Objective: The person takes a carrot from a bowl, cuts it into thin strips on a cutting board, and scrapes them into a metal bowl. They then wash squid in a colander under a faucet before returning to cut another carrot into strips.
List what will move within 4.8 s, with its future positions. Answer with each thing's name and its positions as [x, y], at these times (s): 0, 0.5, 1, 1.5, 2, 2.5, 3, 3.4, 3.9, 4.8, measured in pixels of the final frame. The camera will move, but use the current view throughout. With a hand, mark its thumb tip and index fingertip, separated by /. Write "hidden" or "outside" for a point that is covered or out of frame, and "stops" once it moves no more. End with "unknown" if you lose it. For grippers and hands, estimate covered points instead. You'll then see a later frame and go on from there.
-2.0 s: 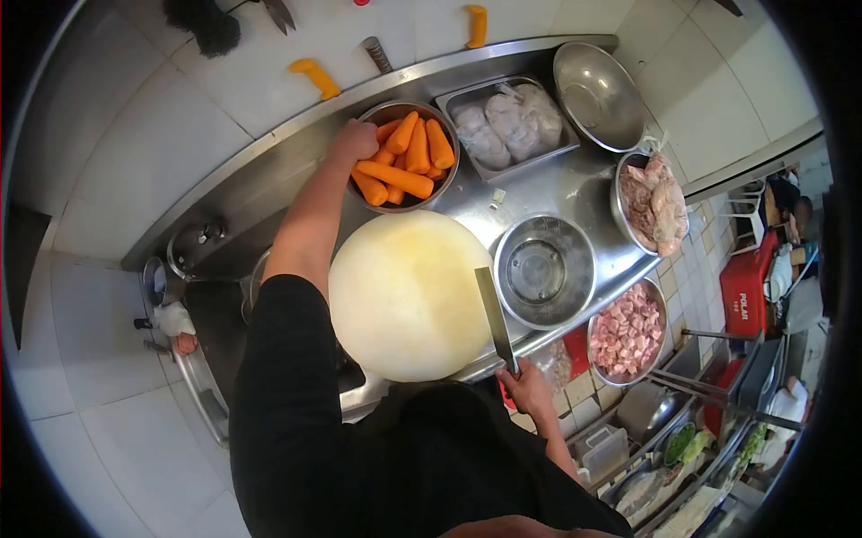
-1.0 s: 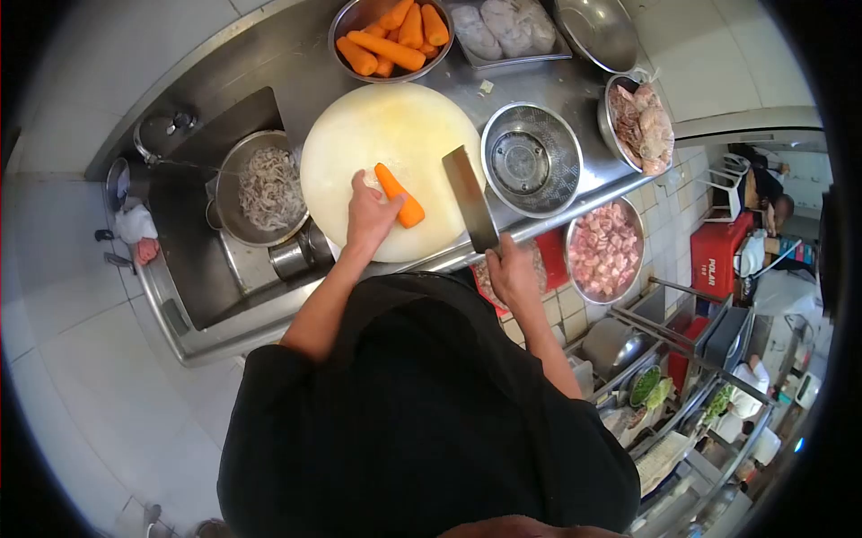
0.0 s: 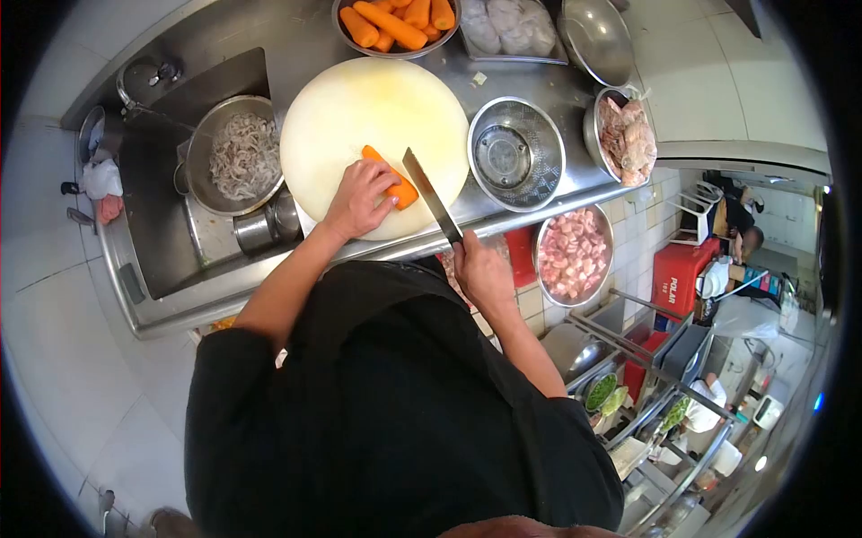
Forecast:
steel cleaver with wooden handle: [434, 198] [428, 202] [426, 200] [424, 194] [409, 186] [421, 205] [410, 185] [419, 196] [406, 187] [420, 208]
right hand: [457, 247]/[467, 249] [464, 255]/[471, 255] [460, 251]/[464, 252] [456, 247]/[464, 248] [435, 235]/[443, 238] [452, 262]/[457, 261] [434, 230]/[444, 233] [453, 249]/[463, 253] [430, 234]/[441, 233] [456, 258]/[454, 268]

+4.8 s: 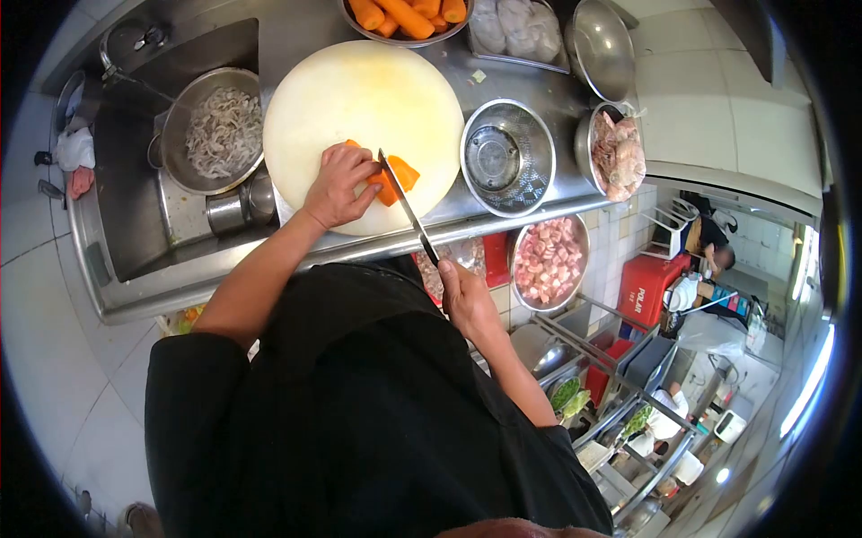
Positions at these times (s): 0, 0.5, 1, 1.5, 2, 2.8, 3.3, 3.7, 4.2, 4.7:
steel cleaver with wooden handle: [408, 207] [395, 182] [392, 187] [399, 184] [398, 199] [395, 199] [393, 190] [394, 203] [392, 194] [392, 202]
left hand: [376, 188]/[375, 171] [374, 186]/[376, 171] [375, 186]/[377, 169] [367, 182]/[372, 166] stops
right hand: [442, 262]/[437, 272] [423, 233]/[418, 241] [417, 236]/[413, 240] [427, 239]/[421, 249] [424, 255]/[419, 260] [422, 253]/[415, 258] [418, 240]/[412, 258] [418, 258]/[415, 265] [417, 242]/[412, 256] [413, 251]/[411, 259]

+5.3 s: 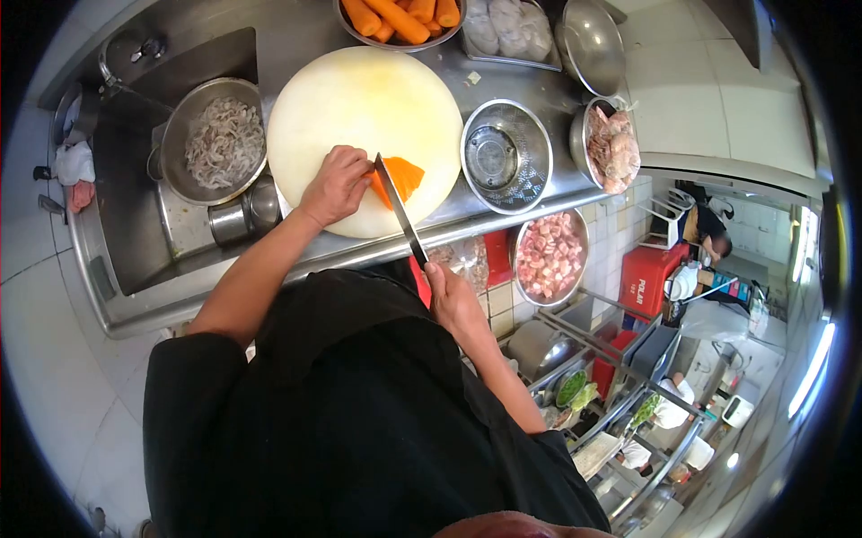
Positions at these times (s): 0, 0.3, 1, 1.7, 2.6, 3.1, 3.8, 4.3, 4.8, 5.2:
steel cleaver with wooden handle: [401, 211] [394, 198] [399, 210] [395, 194] [391, 197] stops
right hand: [430, 262]/[425, 274] [421, 243]/[417, 253] [430, 263]/[427, 274] [426, 245]/[422, 260] [421, 245]/[420, 257] [414, 240]/[412, 249] [414, 239]/[413, 246] [420, 244]/[420, 254] [423, 241]/[421, 257] [424, 248]/[422, 262]

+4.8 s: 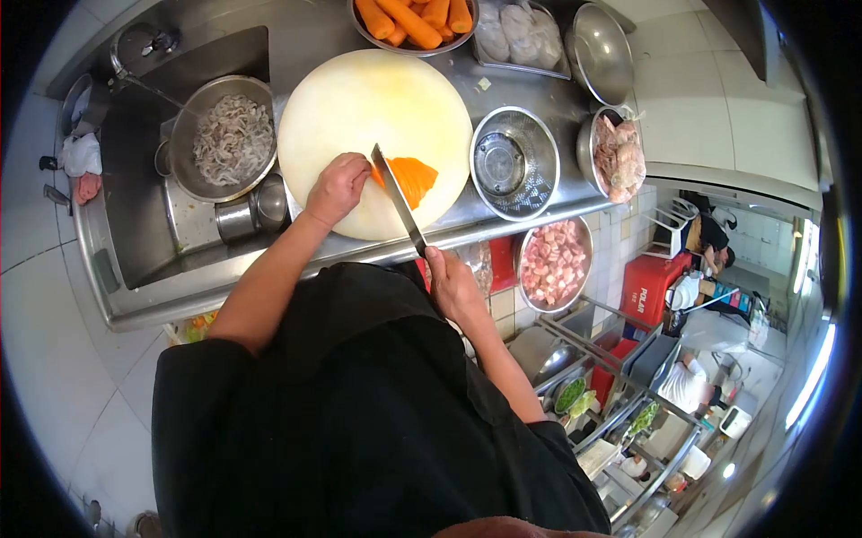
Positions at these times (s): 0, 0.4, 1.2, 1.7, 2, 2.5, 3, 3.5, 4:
peeled orange carrot: [408, 179] [409, 180] [387, 186] [387, 186] [406, 187] [438, 188] [446, 200] [433, 215] [429, 214]
steel cleaver with wooden handle: [400, 200] [400, 206] [402, 199] [443, 145] [446, 130] [436, 122] [444, 132] stops
left hand: [365, 173]/[366, 169] [365, 173]/[367, 169] [259, 273]/[255, 266] [238, 281]/[230, 263] [353, 199]/[363, 183] [385, 174]/[394, 162] [417, 211]/[423, 162] [404, 212]/[413, 170] [399, 207]/[412, 176]
right hand: [432, 245]/[428, 261] [433, 252]/[430, 266] [436, 242]/[437, 273] [451, 211]/[463, 196] [461, 189]/[476, 168] [463, 182]/[463, 164] [420, 198]/[430, 176] [418, 208]/[418, 197] [410, 211]/[417, 195]

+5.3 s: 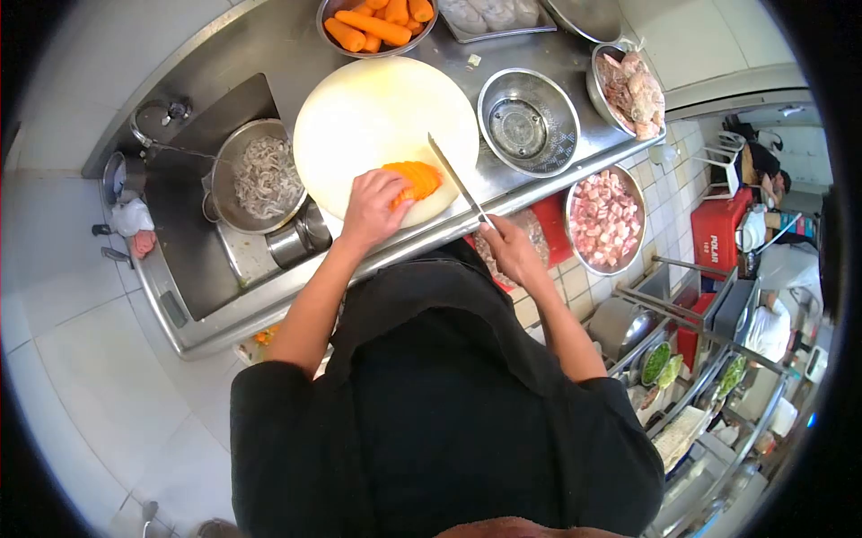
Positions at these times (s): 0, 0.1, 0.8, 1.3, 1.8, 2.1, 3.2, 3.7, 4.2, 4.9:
steel cleaver with wooden handle: [458, 180] [453, 184] [450, 188] [440, 181] [441, 185] [441, 176] [432, 184] [432, 186] [433, 192] [422, 186]
left hand: [408, 201]/[407, 186] [424, 200]/[425, 184] [428, 194]/[431, 178] [425, 195]/[428, 181] [421, 197]/[423, 181] [415, 201]/[417, 185] [415, 199]/[419, 184] [413, 200]/[415, 185] stops
right hand: [484, 223]/[480, 219] [486, 226]/[484, 227] [489, 224]/[486, 230] [479, 219]/[482, 226] [479, 221]/[479, 227] [480, 216]/[482, 233] [467, 219]/[473, 230] [468, 217]/[471, 232] [471, 226]/[476, 241] [459, 220]/[464, 232]

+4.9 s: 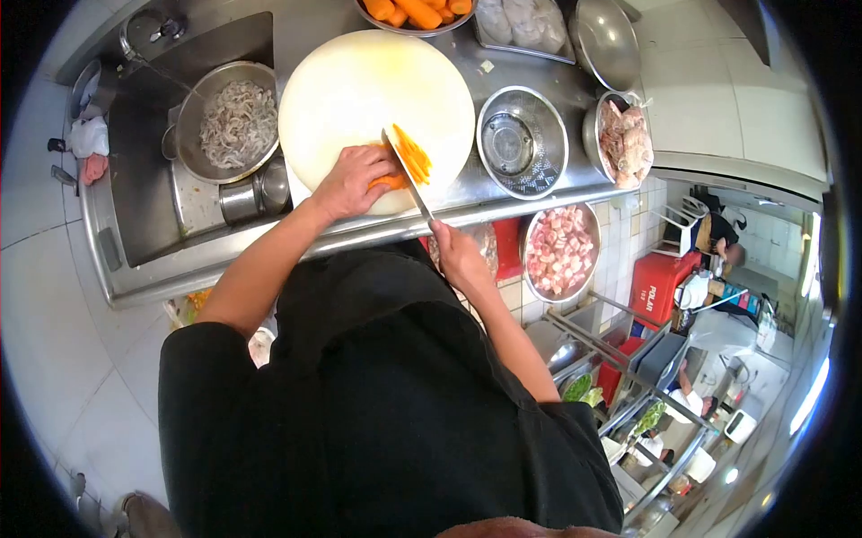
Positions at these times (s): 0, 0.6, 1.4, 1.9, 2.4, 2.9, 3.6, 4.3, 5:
steel cleaver with wooden handle: [408, 178] [405, 174] [401, 175] [400, 176] [398, 176] [397, 183] [391, 177] stops
left hand: [388, 190]/[394, 174] [378, 187]/[384, 170] [378, 188]/[386, 172] [375, 188]/[379, 174] [377, 188]/[382, 174] [376, 189]/[382, 175] [366, 186]/[373, 175] stops
right hand: [439, 223]/[436, 234] [435, 220]/[431, 231] [431, 218]/[433, 229] [430, 219]/[429, 230] [431, 218]/[429, 237] [427, 226]/[425, 241] [421, 220]/[423, 238] [415, 222]/[416, 239] [414, 222]/[417, 245]

